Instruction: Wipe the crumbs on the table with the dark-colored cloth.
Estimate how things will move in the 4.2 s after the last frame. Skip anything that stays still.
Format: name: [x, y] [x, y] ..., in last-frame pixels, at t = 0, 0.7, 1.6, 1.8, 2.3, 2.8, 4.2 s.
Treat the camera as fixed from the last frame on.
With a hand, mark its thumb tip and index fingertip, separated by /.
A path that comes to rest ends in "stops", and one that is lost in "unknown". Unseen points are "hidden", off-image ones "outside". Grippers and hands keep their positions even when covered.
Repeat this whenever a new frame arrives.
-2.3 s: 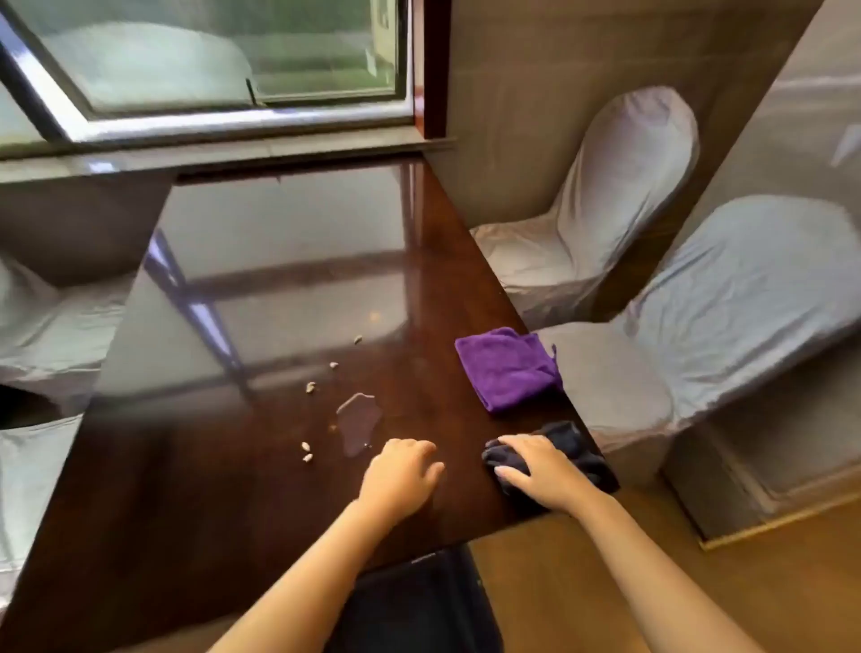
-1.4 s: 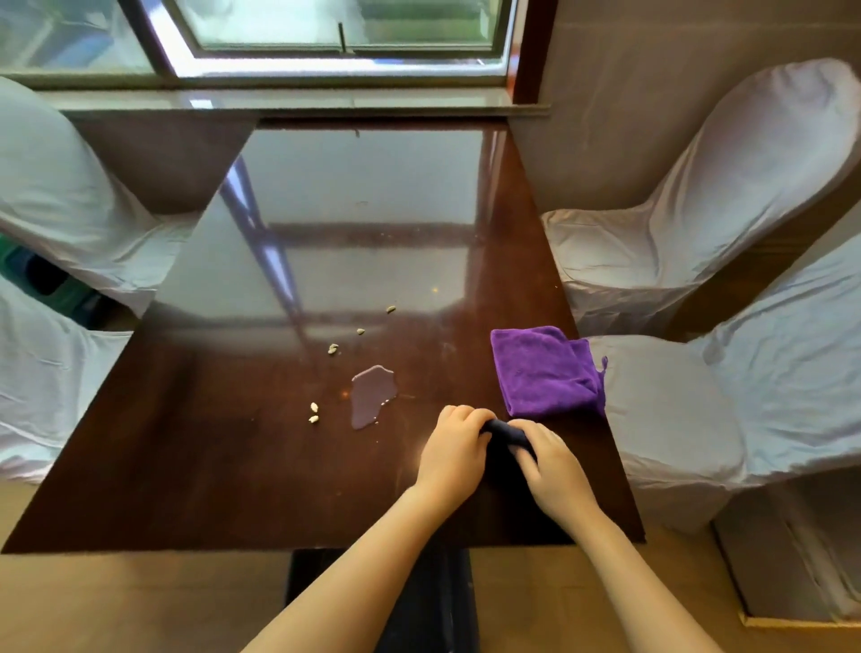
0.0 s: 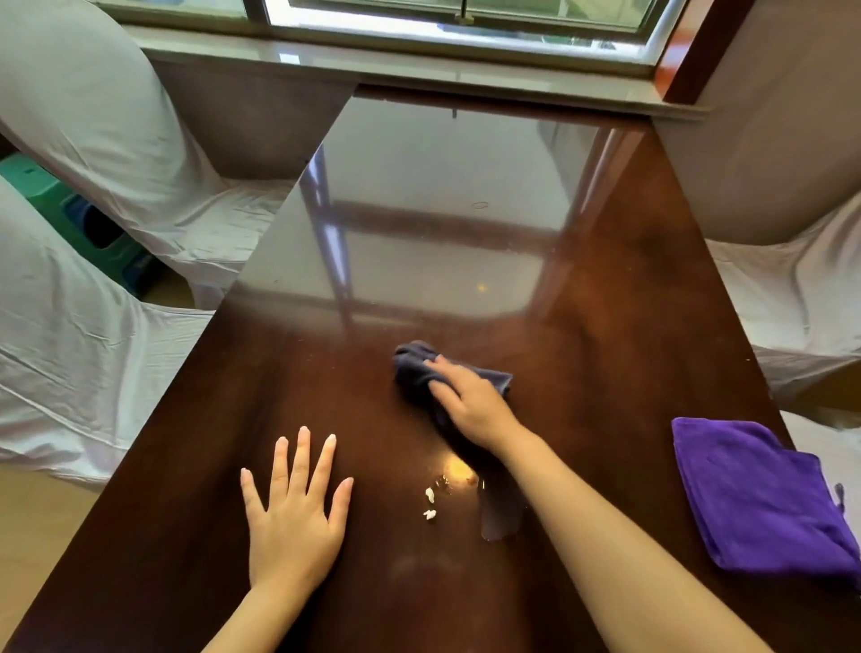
dark navy cloth: [447, 384] [444, 308] [430, 449] [428, 487] [453, 568] [543, 429] outside
pale crumbs: [433, 495] [426, 462] [427, 500] [425, 528] outside stops
left hand: [349, 475]/[328, 449] [346, 470]/[329, 427] [343, 480]/[325, 434] [341, 478]/[324, 434] [360, 536]/[332, 475] [361, 530]/[334, 477] [364, 565]/[348, 502]
right hand: [433, 385]/[425, 363] [431, 299]/[427, 287] [414, 446]/[395, 417] [417, 491]/[395, 458] [466, 550]/[446, 540] [543, 407]/[530, 397] outside

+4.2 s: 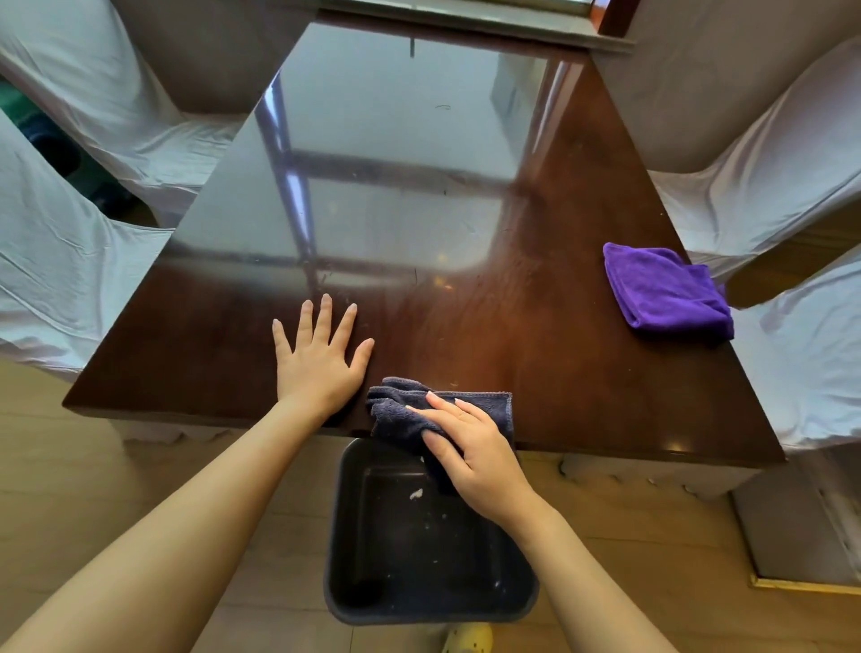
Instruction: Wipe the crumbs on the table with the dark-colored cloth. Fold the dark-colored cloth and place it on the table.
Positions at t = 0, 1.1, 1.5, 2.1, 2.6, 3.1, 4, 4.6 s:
dark navy cloth: [439, 420] [472, 440] [480, 465] [463, 468] [461, 456] [455, 471] [472, 469] [615, 358]
left hand: [366, 340]/[349, 302] [368, 339]/[349, 302] [368, 339]/[349, 301] [367, 339]/[349, 303] [450, 445]/[457, 426] [432, 471]/[437, 448] [462, 459]/[467, 440] [579, 342]/[588, 321]
right hand: [424, 429]/[409, 400] [482, 425]/[461, 412] [466, 449]/[468, 423] [474, 459]/[452, 444] [464, 456]/[464, 427] [479, 473]/[465, 452] [490, 469]/[477, 441] [629, 361]/[622, 331]

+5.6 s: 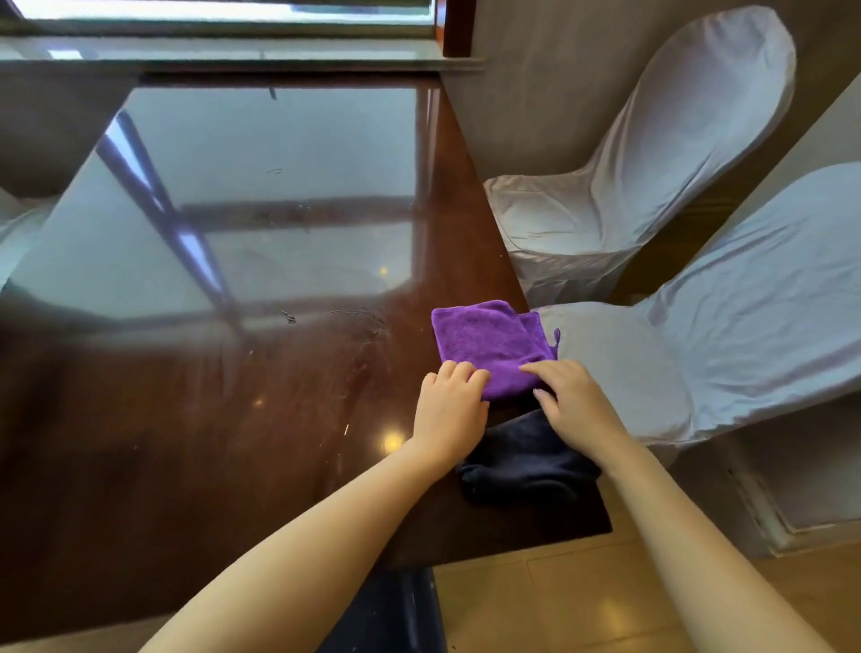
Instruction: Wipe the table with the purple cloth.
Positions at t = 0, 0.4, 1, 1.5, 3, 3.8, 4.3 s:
purple cloth: [494, 347] [478, 332] [454, 351] [361, 330] [260, 310] [378, 351] [332, 367]
left hand: [488, 396]/[487, 376] [445, 345]/[454, 339] [200, 379]/[178, 344] [183, 383]/[157, 351] [181, 383]/[154, 350] [178, 383]/[146, 355] [146, 436]/[114, 394]
right hand: [534, 389]/[523, 364] [489, 363]/[497, 355] [412, 365]/[416, 329] [314, 344]/[316, 309] [210, 326]/[214, 296] [322, 359]/[343, 326] [266, 370]/[292, 333]

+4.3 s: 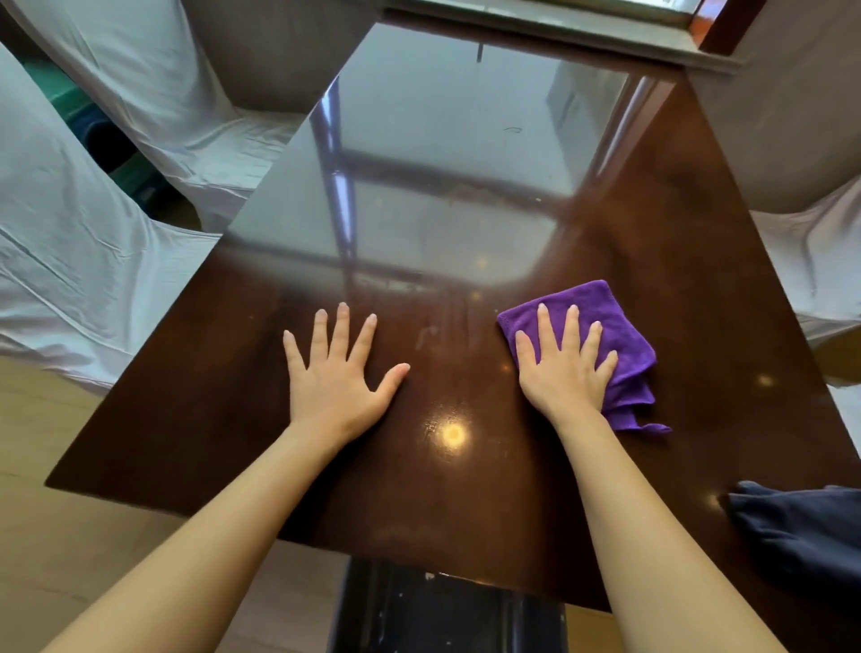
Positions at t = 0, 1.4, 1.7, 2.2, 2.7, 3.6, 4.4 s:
purple cloth: [579, 353] [519, 390] [592, 459] [534, 514] [476, 494] [541, 557] outside
left hand: [402, 365]/[369, 311] [374, 425]/[342, 360] [375, 435]/[339, 369] [375, 430]/[342, 369] [372, 428]/[340, 369] [480, 628]/[509, 543] outside/[838, 338]
right hand: [521, 334]/[549, 303] [469, 416]/[474, 365] [537, 469]/[551, 415] [467, 522]/[486, 459] [407, 522]/[426, 453] [527, 615]/[485, 556] outside

